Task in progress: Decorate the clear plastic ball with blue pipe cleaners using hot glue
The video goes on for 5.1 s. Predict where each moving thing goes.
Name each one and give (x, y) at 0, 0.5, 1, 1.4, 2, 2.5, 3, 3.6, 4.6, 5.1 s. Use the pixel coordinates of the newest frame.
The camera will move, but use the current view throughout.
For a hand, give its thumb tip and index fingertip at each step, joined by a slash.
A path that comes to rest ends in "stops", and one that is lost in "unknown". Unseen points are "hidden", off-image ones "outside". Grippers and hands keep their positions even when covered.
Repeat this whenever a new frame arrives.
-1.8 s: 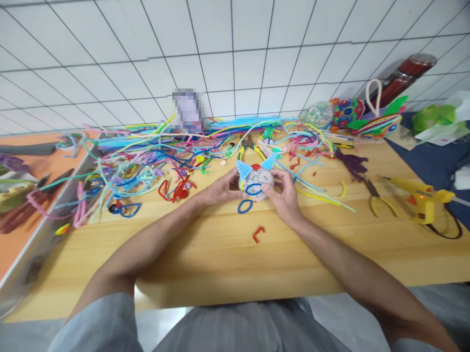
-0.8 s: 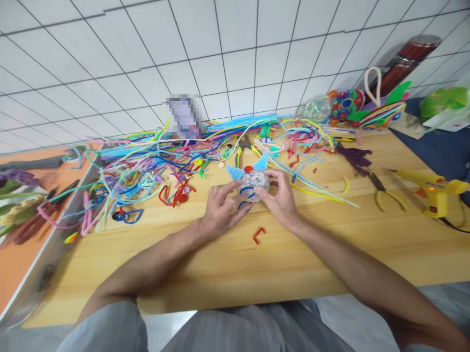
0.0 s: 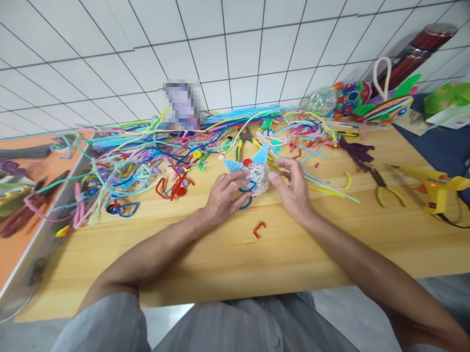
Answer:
yellow hot glue gun: (436, 184) (436, 184) (385, 179) (339, 174) (304, 181) (301, 182) stops
right hand: (271, 173)/(275, 163) (408, 199)/(427, 204) unknown

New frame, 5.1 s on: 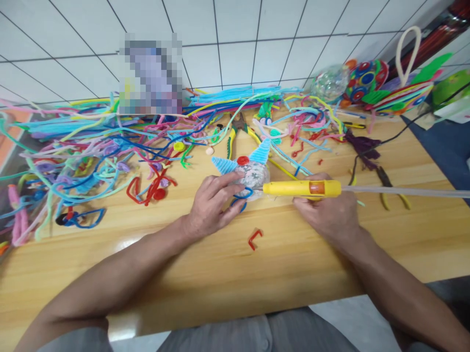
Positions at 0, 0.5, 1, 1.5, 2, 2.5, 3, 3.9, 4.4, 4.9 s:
yellow hot glue gun: (304, 189) (304, 190) (304, 189) (304, 190) (307, 187) (449, 153) (443, 162) (420, 194) stops
left hand: (245, 200)/(245, 189) (244, 199)/(245, 188) (245, 200)/(245, 189) (245, 199)/(244, 189) (243, 198)/(244, 189) (241, 196)/(246, 189) (245, 198)/(248, 189) (244, 200)/(250, 190) (245, 201)/(251, 193) (231, 194)/(223, 191)
right hand: (302, 194)/(296, 187) (303, 195)/(297, 188) (302, 193)/(297, 187) (303, 195)/(297, 189) (300, 191)/(298, 187) (412, 162)/(414, 162) unknown

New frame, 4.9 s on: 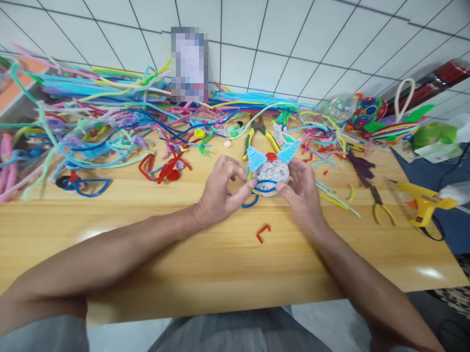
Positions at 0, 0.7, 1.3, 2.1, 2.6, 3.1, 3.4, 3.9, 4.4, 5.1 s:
blue pipe cleaner loop: (266, 185) (263, 190) (264, 192) (265, 191) (265, 191) (265, 191) (265, 191) (266, 192) (263, 196) (260, 197)
left hand: (254, 183)/(246, 179) (265, 183)/(257, 171) (268, 186)/(256, 170) (267, 186)/(255, 172) (267, 185)/(255, 173) (267, 185)/(255, 172) (267, 185)/(255, 173) (268, 187)/(255, 172) (270, 191)/(256, 165) (268, 191)/(255, 164)
right hand: (272, 182)/(284, 159) (270, 186)/(285, 161) (269, 187)/(285, 160) (299, 182)/(294, 157) (301, 178)/(304, 183) (314, 175)/(310, 190) (305, 179)/(305, 188) (269, 192)/(288, 167) (268, 193)/(285, 165) (266, 193)/(283, 164)

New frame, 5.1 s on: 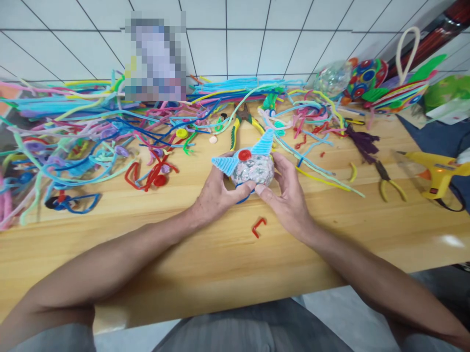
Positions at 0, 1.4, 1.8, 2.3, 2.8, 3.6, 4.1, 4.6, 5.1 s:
left hand: (256, 184)/(241, 157) (264, 194)/(245, 153) (264, 190)/(244, 153) (261, 187)/(246, 155) (259, 189)/(247, 155) (259, 190)/(244, 154) (258, 189)/(246, 155) (257, 190)/(244, 155) (262, 190)/(246, 154)
right hand: (254, 186)/(270, 153) (257, 184)/(270, 153) (258, 183)/(269, 154) (269, 177)/(272, 160) (289, 163)/(287, 175) (306, 154)/(309, 168) (300, 163)/(305, 159) (295, 171)/(306, 174) (299, 169)/(306, 178)

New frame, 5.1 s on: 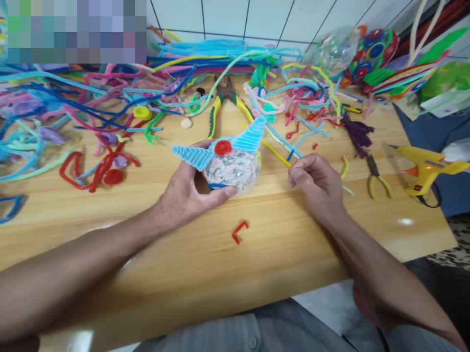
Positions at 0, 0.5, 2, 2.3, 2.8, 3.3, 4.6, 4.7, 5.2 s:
clear plastic ball with light blue ears: (233, 167) (231, 170) (227, 170) (230, 169) (229, 170) (232, 165) (237, 162) (236, 160) (234, 157)
blue pipe cleaner loop: (219, 186) (219, 186) (223, 185) (225, 185) (224, 185) (234, 172) (236, 168) (234, 166) (229, 163)
left hand: (242, 193)/(225, 145) (239, 192)/(226, 150) (237, 191)/(223, 146) (240, 198)/(222, 145) (239, 196)/(223, 146) (239, 199)/(220, 141) (231, 189)/(223, 139) (237, 193)/(223, 137) (234, 185)/(222, 137)
right hand: (288, 165)/(295, 175) (291, 185)/(297, 191) (237, 190)/(245, 143) (233, 202)/(249, 143) (230, 197)/(249, 143) (230, 192)/(251, 139) (235, 186)/(256, 135) (234, 186)/(256, 134) (255, 170)/(256, 141)

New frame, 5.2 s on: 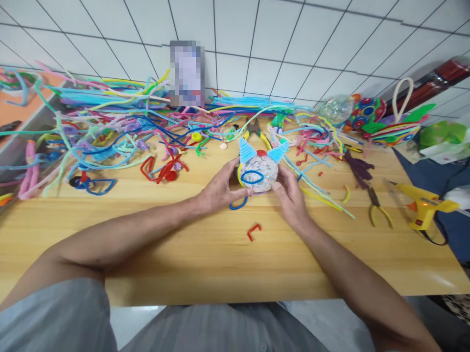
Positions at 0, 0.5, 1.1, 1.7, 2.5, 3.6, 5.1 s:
clear plastic ball with light blue ears: (258, 172) (257, 172) (256, 173) (255, 171) (255, 171) (270, 151) (267, 151)
blue pipe cleaner loop: (239, 203) (239, 203) (240, 202) (234, 205) (240, 202) (268, 208) (286, 181)
left hand: (255, 193)/(249, 158) (255, 195)/(249, 158) (256, 189)/(251, 159) (255, 190)/(249, 161) (256, 190)/(250, 161) (259, 215)/(259, 211) (272, 130)/(268, 117)
right hand: (272, 184)/(274, 164) (268, 184)/(273, 162) (249, 206)/(242, 198) (247, 208)/(240, 206) (248, 205)/(246, 209) (278, 195)/(272, 197) (292, 182)/(293, 188)

